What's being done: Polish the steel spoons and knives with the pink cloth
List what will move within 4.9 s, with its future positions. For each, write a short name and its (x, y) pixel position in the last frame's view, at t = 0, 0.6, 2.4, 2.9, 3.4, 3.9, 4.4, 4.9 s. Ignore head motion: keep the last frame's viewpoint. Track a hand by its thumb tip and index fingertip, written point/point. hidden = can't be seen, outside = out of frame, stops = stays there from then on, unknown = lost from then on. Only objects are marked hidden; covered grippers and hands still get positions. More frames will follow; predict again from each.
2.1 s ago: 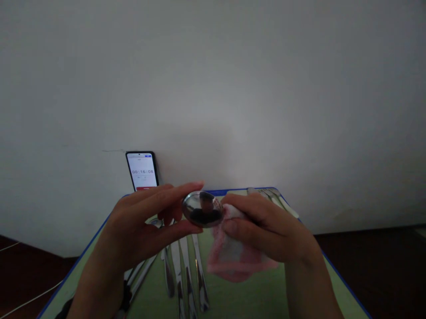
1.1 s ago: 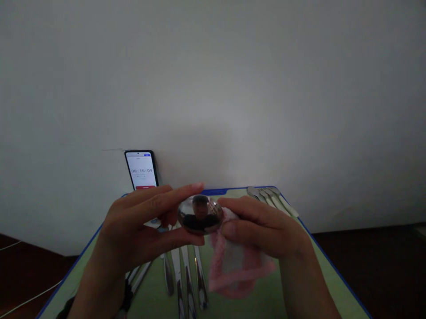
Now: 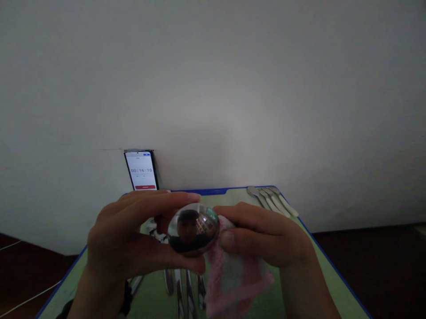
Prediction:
pink and white cloth: (234, 280) (237, 280) (239, 283) (240, 283) (238, 282) (231, 282) (234, 284) (226, 273)
long steel spoon: (212, 229) (212, 234) (210, 245) (208, 250) (209, 249) (209, 249) (209, 246) (208, 231)
left hand: (190, 259)/(191, 200) (193, 265)/(192, 202) (200, 273)/(190, 215) (191, 261)/(190, 226) (192, 252)/(190, 220) (208, 276)/(194, 219) unknown
right hand: (219, 240)/(212, 248) (219, 245)/(220, 250) (221, 254)/(231, 258) (219, 258)/(232, 260) (221, 258)/(237, 256) (220, 263)/(238, 261) (221, 263)/(230, 263) (218, 245)/(233, 253)

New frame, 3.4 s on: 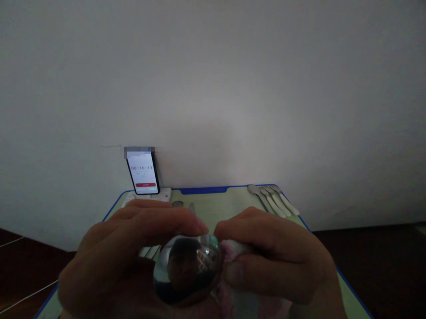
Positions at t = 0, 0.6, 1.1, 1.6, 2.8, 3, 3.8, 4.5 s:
pink and white cloth: (245, 304) (237, 303) (240, 304) (230, 289) (241, 246) (230, 251) (234, 228) (243, 220)
long steel spoon: (212, 264) (212, 264) (212, 259) (210, 240) (201, 221) (202, 225) (211, 208) (220, 204)
left hand: (193, 269)/(192, 230) (212, 296)/(195, 229) unknown
right hand: (225, 275)/(242, 271) (225, 281)/(244, 276) (225, 280)/(235, 278) (222, 257)/(238, 265) (221, 231)/(223, 229) (213, 232)/(216, 228) (217, 218)/(224, 218) (227, 211)/(230, 209)

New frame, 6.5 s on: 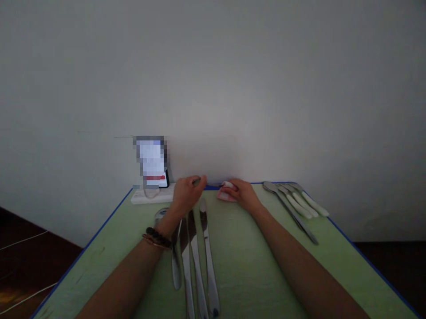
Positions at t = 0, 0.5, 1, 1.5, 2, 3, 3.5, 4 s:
pink and white cloth: (226, 192) (221, 205) (222, 209) (212, 222) (217, 207) (218, 209) (225, 209) (231, 212)
long steel spoon: (214, 184) (214, 197) (212, 198) (208, 211) (208, 201) (213, 203) (197, 187) (235, 198)
left hand: (204, 176)/(203, 187) (204, 187)/(201, 196) (193, 189)/(195, 198) (199, 200)/(202, 208) (191, 197)/(188, 198) (204, 200)/(201, 198) (182, 182)/(178, 185) (231, 202)/(227, 192)
right hand: (221, 188)/(224, 188) (217, 204)/(222, 201) (222, 207)/(222, 205) (210, 217)/(212, 216) (216, 206)/(218, 202) (217, 208)/(218, 204) (223, 199)/(226, 180) (232, 202)/(228, 202)

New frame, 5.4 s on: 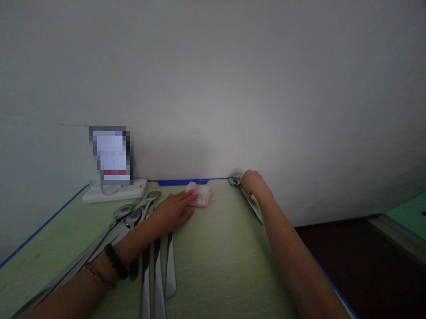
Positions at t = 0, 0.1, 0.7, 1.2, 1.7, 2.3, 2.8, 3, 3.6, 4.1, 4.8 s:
pink and white cloth: (199, 195) (199, 195) (199, 195) (199, 195) (199, 195) (199, 195) (199, 195) (199, 195) (185, 197) (177, 205) (170, 212)
long steel spoon: (87, 252) (87, 252) (87, 252) (87, 252) (87, 252) (87, 252) (87, 252) (87, 252) hidden hidden (90, 241)
left hand: (192, 209)/(197, 196) (192, 210)/(196, 196) (192, 209)/(197, 196) (192, 210)/(197, 196) (191, 210)/(196, 197) (191, 210)/(196, 196) (191, 210)/(196, 196) (190, 210)/(196, 196) (156, 199)/(159, 189) (128, 220)/(120, 212) (110, 223)/(105, 220)

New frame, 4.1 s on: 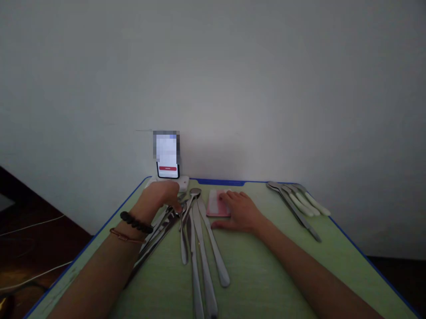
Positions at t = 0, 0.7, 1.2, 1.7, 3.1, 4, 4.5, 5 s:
pink and white cloth: (218, 204) (212, 210) (215, 202) (243, 187) (237, 185) (228, 193) (238, 187) (243, 186)
long steel spoon: hidden (154, 223) (158, 207) (200, 206) hidden (216, 216) (224, 208) (223, 203)
left hand: (179, 211)/(173, 203) (166, 211)/(163, 208) (182, 190)/(172, 197) (221, 191)/(217, 196) unknown
right hand: (213, 227)/(220, 200) (208, 229)/(214, 207) (215, 209)/(219, 202) (247, 184)/(243, 187) (241, 180)/(238, 178) (229, 190)/(227, 187) (239, 178)/(234, 186) (256, 172)/(238, 173)

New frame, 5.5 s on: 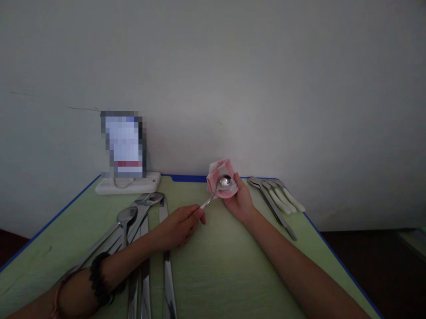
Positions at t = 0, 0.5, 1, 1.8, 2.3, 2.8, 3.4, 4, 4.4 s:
pink and white cloth: (221, 179) (219, 184) (216, 182) (219, 184) (222, 181) (224, 178) (213, 183) (219, 180) (215, 186)
left hand: (205, 209)/(203, 223) (203, 207)/(202, 221) (203, 210)/(202, 222) (204, 207)/(202, 219) (203, 205)/(201, 216) (202, 207)/(201, 214) (205, 212)/(206, 221) stops
right hand: (232, 171)/(223, 170) (230, 171)/(218, 170) (227, 172)/(219, 170) (235, 171)/(219, 171) (238, 172)/(225, 170) (243, 172)/(228, 168) (218, 181)/(218, 176) (223, 177)/(224, 176) (217, 182)/(217, 177)

